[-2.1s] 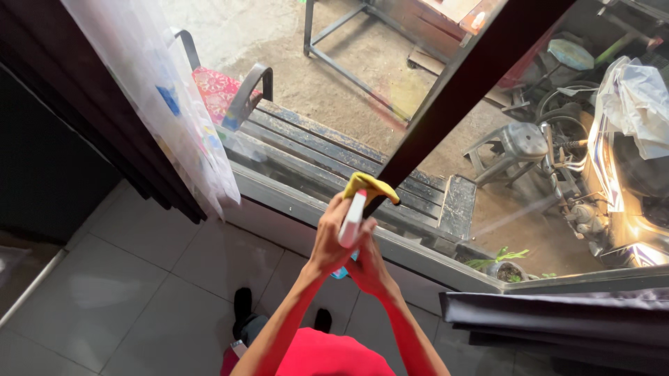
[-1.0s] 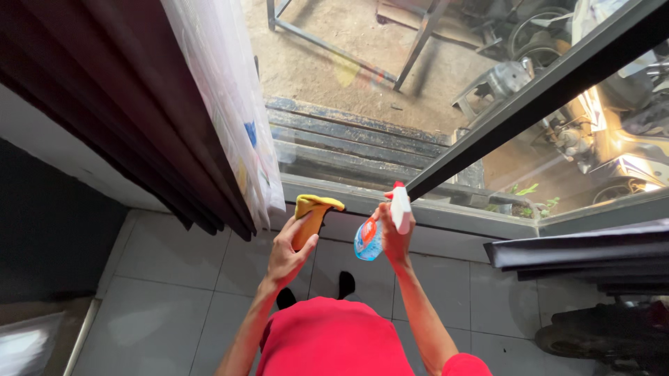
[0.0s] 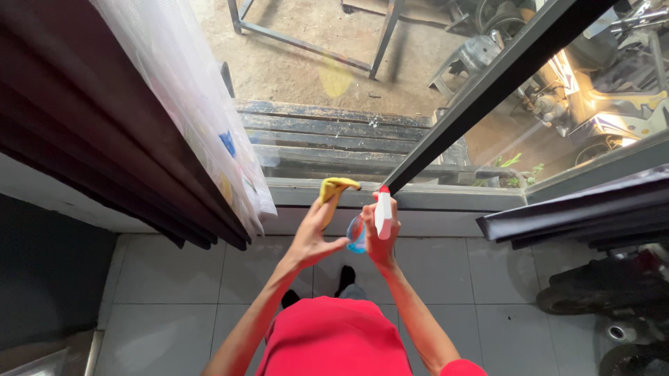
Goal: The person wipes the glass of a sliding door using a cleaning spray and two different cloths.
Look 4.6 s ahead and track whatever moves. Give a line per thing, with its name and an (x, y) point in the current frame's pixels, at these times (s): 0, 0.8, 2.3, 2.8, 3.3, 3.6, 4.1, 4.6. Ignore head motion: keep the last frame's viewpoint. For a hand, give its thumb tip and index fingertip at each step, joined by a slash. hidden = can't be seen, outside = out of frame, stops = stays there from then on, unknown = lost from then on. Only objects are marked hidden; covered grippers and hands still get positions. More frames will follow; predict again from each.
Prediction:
spray bottle with blue liquid: (372, 222) (359, 198) (315, 166) (295, 161) (301, 170) (309, 167) (310, 170) (308, 182)
yellow and black cloth: (334, 194) (379, 171) (357, 145) (383, 109) (379, 119) (360, 105) (367, 84) (382, 128)
left hand: (347, 242)/(336, 195) (373, 194)/(366, 178) (326, 168)/(327, 150) (308, 162)/(308, 148) (315, 166)/(311, 164) (320, 153)/(312, 150) (317, 159)/(308, 144) (317, 169)/(307, 151)
right hand: (365, 209)/(376, 195) (379, 200)/(387, 167) (360, 144)/(368, 136) (351, 117)/(363, 102) (358, 132)/(374, 112) (350, 126)/(342, 111) (351, 108)/(341, 91) (378, 140)/(358, 133)

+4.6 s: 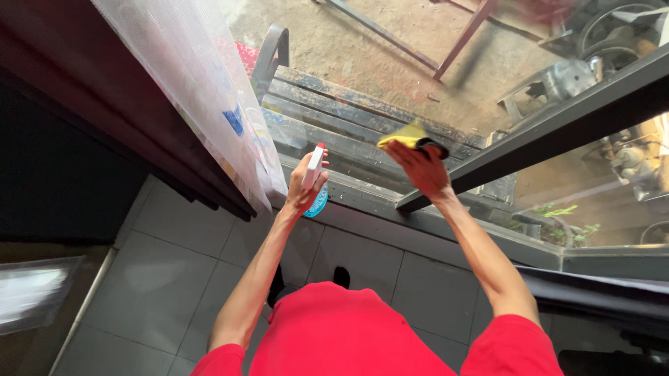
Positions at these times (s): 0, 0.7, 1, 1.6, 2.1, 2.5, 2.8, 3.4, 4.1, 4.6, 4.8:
spray bottle with blue liquid: (315, 182) (316, 175) (319, 174) (326, 176) (339, 179) (332, 176) (337, 176) (352, 174) (312, 189) (296, 183) (289, 183)
yellow and black cloth: (414, 144) (394, 144) (432, 127) (387, 154) (442, 145) (443, 142) (454, 135) (483, 113) (375, 139) (412, 146) (374, 126)
left hand: (328, 171)/(324, 149) (329, 169)/(327, 144) (332, 167)/(331, 141) (341, 170)/(340, 149) (354, 174)/(354, 154) (349, 166)/(350, 148) (354, 166)/(357, 151) (370, 166)/(374, 153) (323, 174)/(319, 159) (305, 170)/(304, 158) (305, 170)/(303, 156)
right hand: (406, 155)/(385, 143) (387, 160)/(369, 144) (406, 143)/(399, 126) (387, 169)/(365, 152) (410, 154)/(427, 139) (413, 152)/(438, 135) (419, 143)/(448, 127) (445, 124)/(481, 101) (360, 153)/(353, 137) (398, 160)/(387, 145) (369, 143)/(349, 128)

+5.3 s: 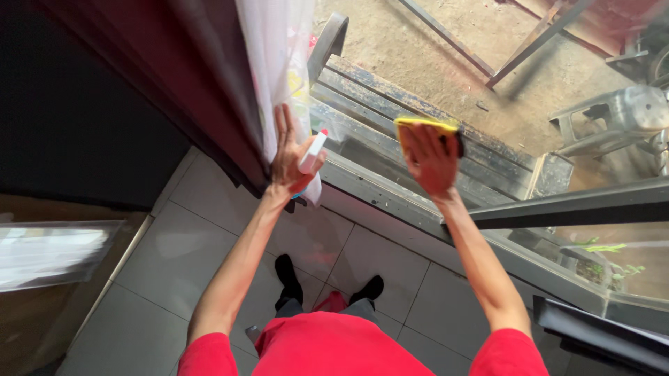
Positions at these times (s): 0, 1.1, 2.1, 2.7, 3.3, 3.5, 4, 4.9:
spray bottle with blue liquid: (308, 162) (271, 161) (325, 189) (355, 220) (383, 223) (381, 223) (346, 207) (353, 193)
yellow and black cloth: (430, 134) (360, 88) (457, 176) (382, 150) (485, 189) (493, 180) (399, 156) (466, 182)
white sheer curtain: (277, 89) (248, 86) (266, 109) (294, 108) (248, 85) stops
left hand: (326, 153)/(323, 138) (283, 145)/(279, 129) (338, 178)/(336, 160) (371, 214)/(369, 197) (401, 219)/(403, 202) (398, 218)/(400, 204) (362, 207)/(368, 191) (369, 194)/(376, 188)
right hand: (407, 145)/(401, 128) (350, 113)/(333, 86) (447, 189)/(427, 172) (379, 168)/(361, 151) (477, 205)/(463, 185) (468, 190)/(471, 173) (386, 168)/(381, 149) (457, 180)/(488, 194)

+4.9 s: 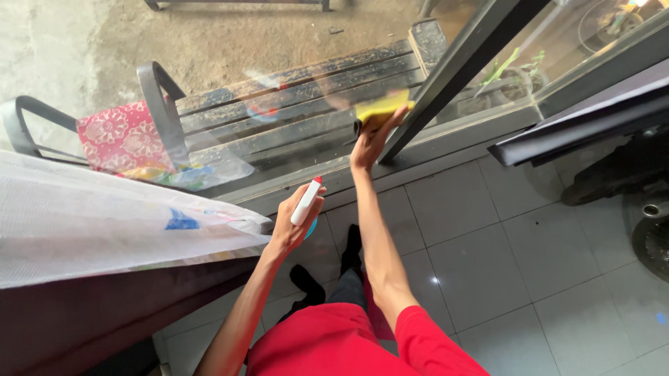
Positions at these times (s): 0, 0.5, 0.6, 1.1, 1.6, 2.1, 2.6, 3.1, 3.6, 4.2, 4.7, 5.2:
spray bottle with blue liquid: (307, 209) (313, 202) (312, 203) (307, 213) (300, 237) (360, 237) (397, 215) (409, 206) (402, 196) (411, 198) stops
yellow and black cloth: (382, 114) (387, 119) (381, 129) (386, 116) (348, 169) (380, 203) (393, 188) (385, 172) (352, 213) (363, 213) (364, 206) (375, 179)
left hand: (320, 199)/(320, 187) (326, 195)/(325, 182) (325, 195)/(324, 182) (320, 205)/(319, 191) (314, 230)/(310, 215) (373, 229)/(375, 212) (404, 200)/(398, 187) (420, 202)/(398, 177) (386, 231)/(356, 207) (377, 226)/(362, 209) (387, 223)/(366, 200) (410, 213)/(385, 180)
right hand: (373, 118)/(404, 108) (377, 122)/(414, 118) (374, 128)/(407, 124) (377, 123)/(412, 117) (354, 167)/(360, 154) (376, 206)/(380, 187) (408, 222)/(402, 179) (403, 215)/(401, 178) (401, 192)/(402, 160) (409, 198)/(404, 167) (404, 201)/(399, 170) (404, 203)/(405, 170)

